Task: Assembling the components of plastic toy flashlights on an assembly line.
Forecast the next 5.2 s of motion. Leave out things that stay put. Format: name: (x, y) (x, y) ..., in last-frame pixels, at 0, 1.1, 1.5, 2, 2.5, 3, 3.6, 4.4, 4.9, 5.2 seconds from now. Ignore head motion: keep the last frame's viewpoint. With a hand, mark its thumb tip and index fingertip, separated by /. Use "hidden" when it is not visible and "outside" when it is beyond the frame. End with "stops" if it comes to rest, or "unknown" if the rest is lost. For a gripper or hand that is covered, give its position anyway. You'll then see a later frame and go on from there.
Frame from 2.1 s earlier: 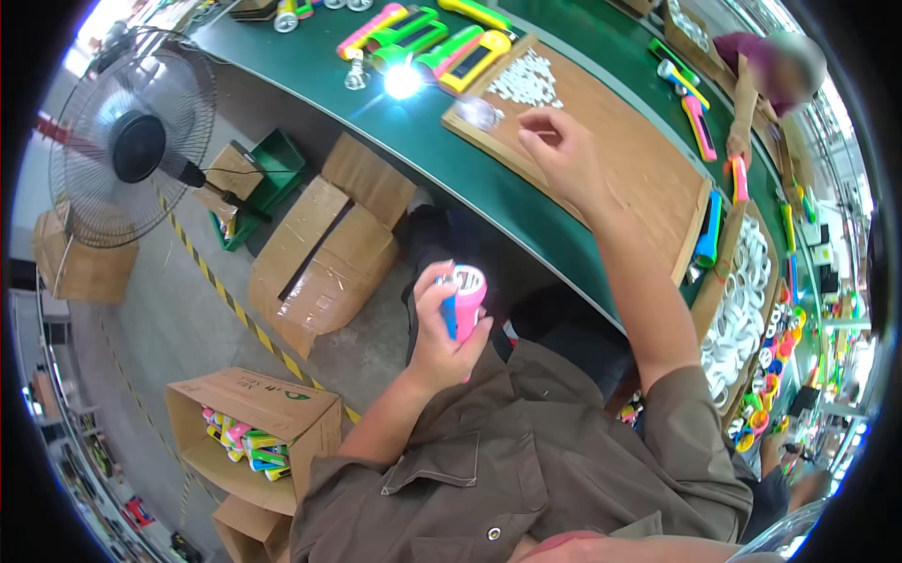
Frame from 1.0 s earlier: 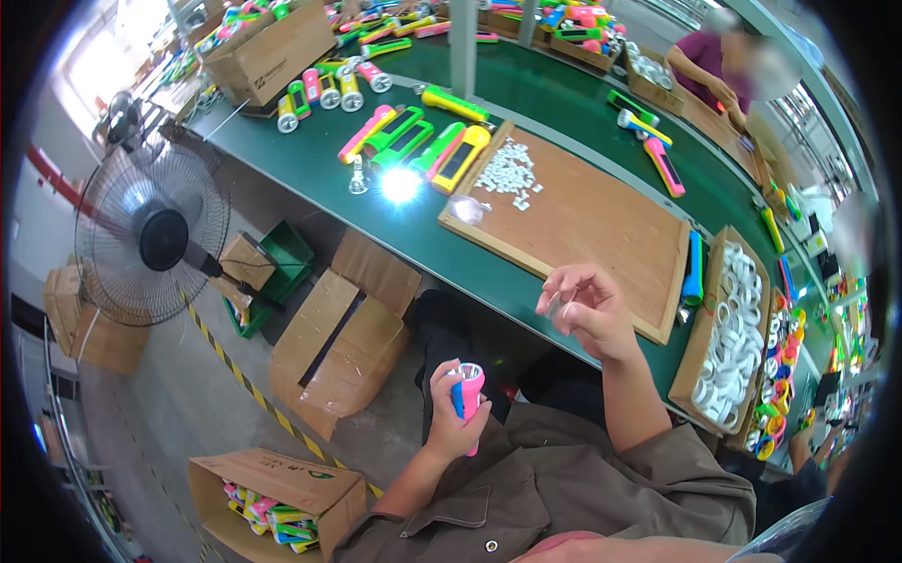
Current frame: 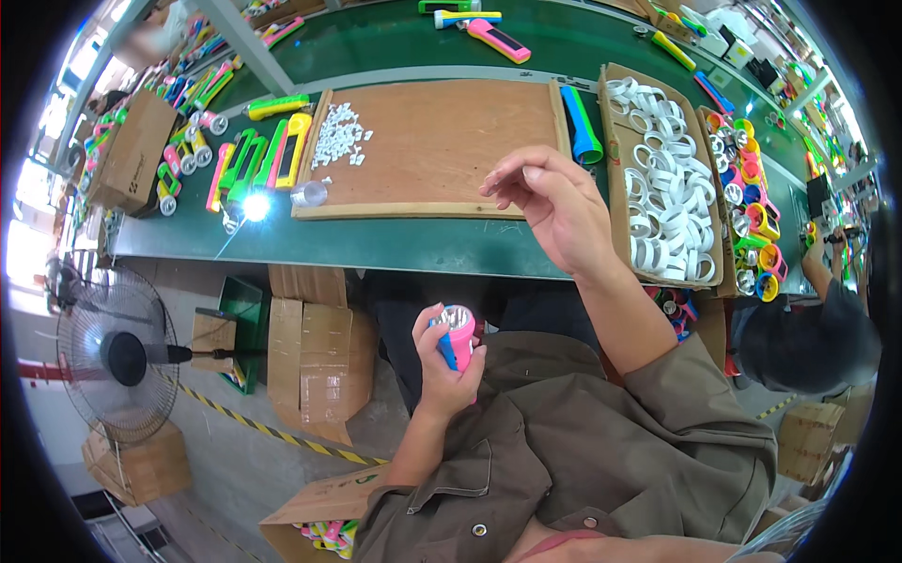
pink and blue toy flashlight: (455, 341) (493, 318) (486, 345) (447, 354) (446, 350) (442, 349) (525, 277) (505, 273) (490, 260) (506, 302)
white plastic ring: hidden hidden hidden hidden hidden (657, 111) (554, 218) (504, 235) (486, 236) (513, 289)
clear plastic lens: (496, 184) (487, 278) (479, 316) (447, 331) (452, 327) (445, 328) (543, 242) hidden hidden (523, 276)
left hand: (477, 348)/(445, 322) (518, 317)/(480, 278) (508, 353)/(476, 314) (471, 367)/(428, 336) (472, 372)/(441, 323) (470, 355)/(429, 329) (549, 284)/(522, 243) (540, 276)/(521, 235) (518, 266)/(486, 222) (553, 309)/(523, 236)
right hand: (527, 177)/(504, 173) (500, 298)/(494, 279) (491, 330)/(482, 317) (410, 244)/(404, 243) (571, 180)/(569, 175) (658, 114)/(661, 114) (568, 247)/(555, 211) (502, 268)/(474, 218) (491, 275)/(471, 214) (507, 343)/(421, 241)

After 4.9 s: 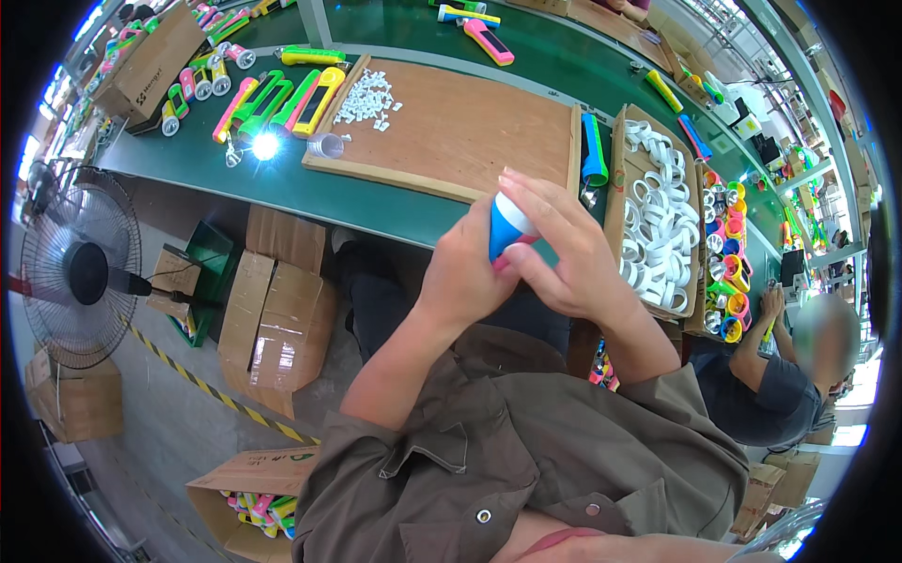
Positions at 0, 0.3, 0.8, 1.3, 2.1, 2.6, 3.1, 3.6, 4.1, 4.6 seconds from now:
pink and blue toy flashlight: (507, 239) (528, 272) (505, 227) (521, 232) (514, 232) (511, 226) (507, 228) (499, 228) (500, 234) (508, 236)
white plastic ring: (514, 214) (549, 253) (515, 217) (527, 226) (516, 230) (513, 223) (508, 225) (501, 225) (502, 232) (509, 233)
clear plastic lens: hidden (547, 252) (508, 215) (522, 226) (516, 229) (513, 223) (508, 225) (501, 225) (502, 231) (509, 233)
left hand: (527, 253)/(507, 206) (559, 293)/(544, 223) (534, 244)/(520, 202) (548, 248)/(528, 200) (531, 239)/(523, 203) (532, 239)/(522, 200) unknown
right hand: (510, 250)/(507, 190) (528, 307)/(482, 191) (492, 287)/(516, 136) (486, 272)/(496, 182) (528, 211)/(486, 205) (529, 208)/(482, 199) (513, 222)/(477, 201) (546, 212)/(472, 190) (502, 262)/(473, 203) (515, 209)/(483, 204)

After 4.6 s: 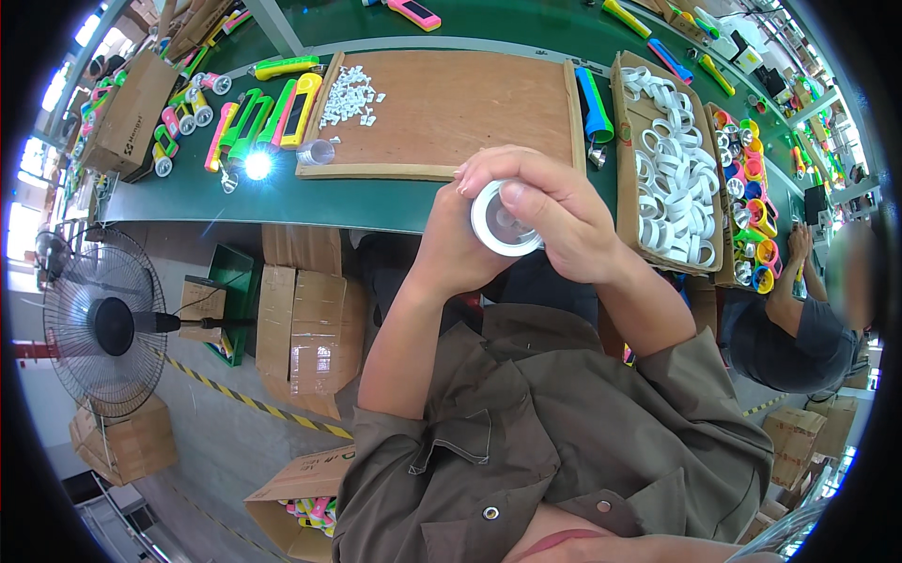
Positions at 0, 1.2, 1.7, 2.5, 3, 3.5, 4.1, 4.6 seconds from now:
right hand: (508, 193)/(473, 193) (507, 205)/(471, 196) (521, 233)/(469, 194) (503, 217)/(467, 190) (515, 218)/(469, 193) (515, 227)/(480, 192) (514, 216)/(473, 188) (511, 211)/(475, 189)

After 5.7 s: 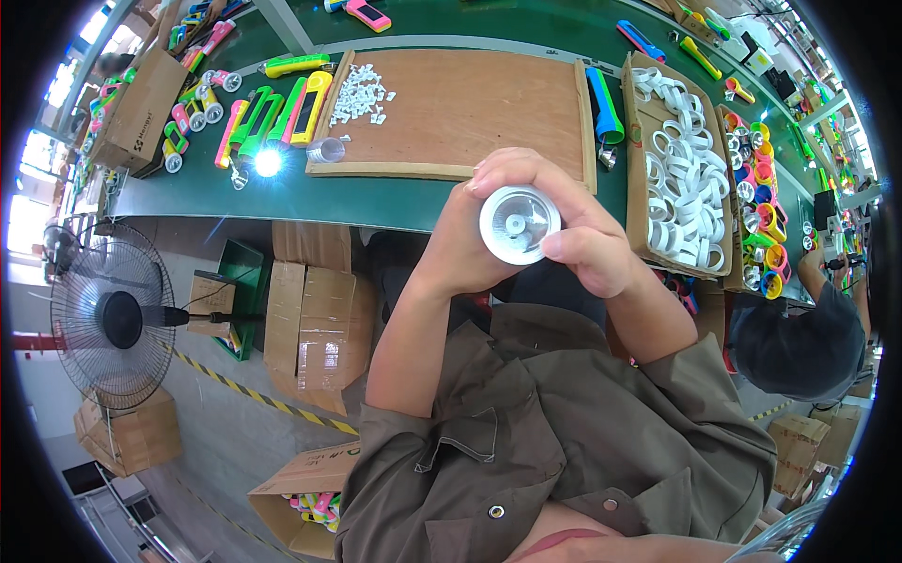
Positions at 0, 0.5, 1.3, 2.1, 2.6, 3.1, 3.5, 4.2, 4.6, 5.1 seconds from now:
pink and blue toy flashlight: (519, 225) (520, 225) (521, 222) (498, 186) (419, 63) (347, 2) (339, 15) stops
yellow and pink toy flashlight: (368, 15) (368, 15) (368, 15) (368, 15) (368, 15) (286, 44) (266, 12) (568, 316) (535, 294) (510, 275)
white plastic ring: (520, 224) (522, 224) (524, 221) (538, 147) (455, 10) (380, 14) (339, 20) stops
clear plastic lens: (520, 224) (522, 224) (524, 219) hidden hidden hidden (347, 14) hidden hidden hidden
left hand: (548, 243)/(535, 199) (548, 243)/(537, 199) (550, 245)/(541, 200) (499, 207)/(482, 185) (402, 182)/(361, 155) (356, 270)/(346, 260) (368, 294)/(360, 285) (587, 304)/(578, 238) (568, 326)/(550, 262) (553, 272)/(497, 242)
right hand: (551, 247)/(484, 189) (527, 243)/(483, 198) (516, 256)/(488, 192) (499, 150)/(489, 147) (442, 14)/(447, 19) (345, 16)/(352, 9) outside (575, 346)/(538, 276) (578, 209)/(550, 196) (513, 332)/(504, 204)

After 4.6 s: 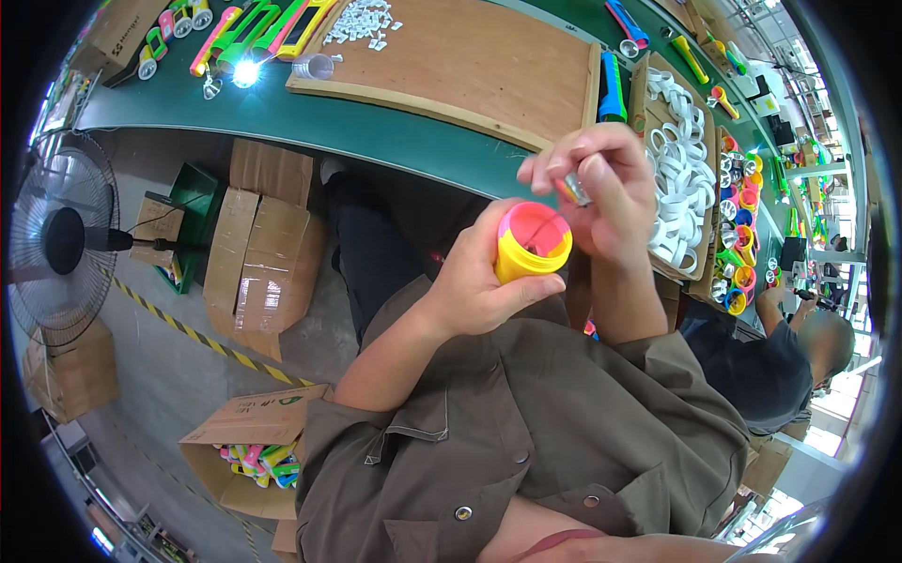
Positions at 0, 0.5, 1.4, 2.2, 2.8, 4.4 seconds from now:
yellow and pink toy flashlight: (531, 248) (510, 229) (488, 259) (412, 232) (354, 279) (434, 244)
clear plastic lens: hidden hidden hidden hidden (327, 67) (492, 112)
left hand: (554, 290)/(543, 220) (540, 233)/(498, 185) (514, 258)/(490, 223) (433, 240)/(398, 190) (369, 287)/(330, 255) (452, 257)/(439, 214)
right hand: (600, 167)/(574, 146) (501, 286)/(518, 144) (497, 242)/(508, 234) (399, 215)/(405, 190) (318, 80)/(331, 47) (528, 115)/(501, 103)

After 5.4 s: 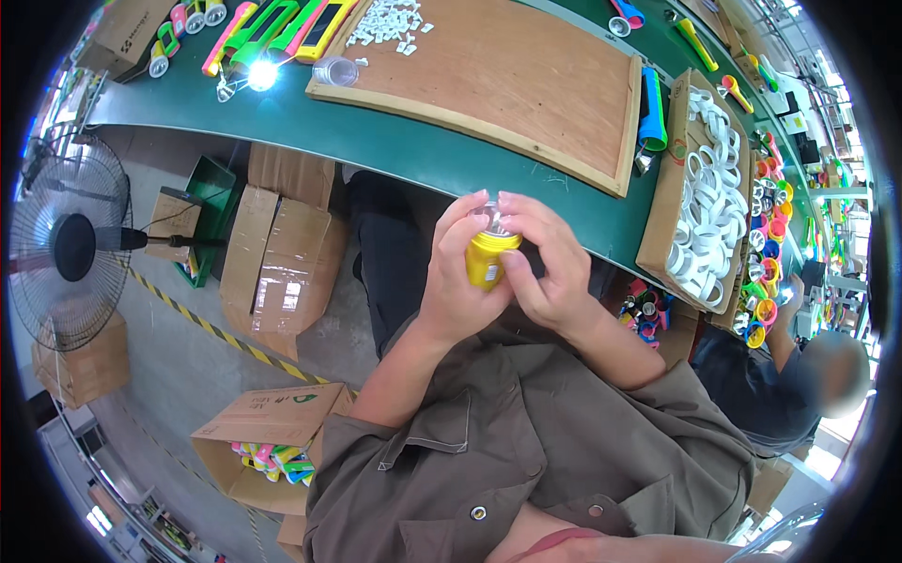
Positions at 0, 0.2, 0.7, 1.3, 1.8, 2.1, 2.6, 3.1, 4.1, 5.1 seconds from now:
yellow and pink toy flashlight: (489, 256) (494, 285) (501, 315) (493, 309) (498, 312) (488, 299) (487, 295) (575, 266) (558, 266) (568, 265)
white plastic ring: hidden hidden hidden hidden hidden hidden (708, 180) (635, 245) (588, 242) (608, 243)
clear plastic lens: (493, 217) (500, 255) (515, 282) (516, 282) (517, 283) (498, 276) (498, 272) (592, 242) hidden hidden
left hand: (520, 262)/(485, 219) (516, 292)/(489, 249) (503, 332)/(497, 279) (501, 323)/(491, 275) (503, 322)/(499, 280) (503, 316)/(490, 272) (507, 319)/(486, 268) (583, 289)/(595, 248) (568, 288)/(545, 242) (579, 300)/(566, 244)
right hand: (509, 249)/(507, 226) (507, 281)/(506, 259) (514, 312)/(522, 290) (509, 302)/(508, 278) (521, 325)/(512, 295) (724, 197)/(732, 174) (703, 205)/(714, 175) (634, 285)/(632, 211) (569, 261)/(580, 205) (598, 224)/(564, 214)

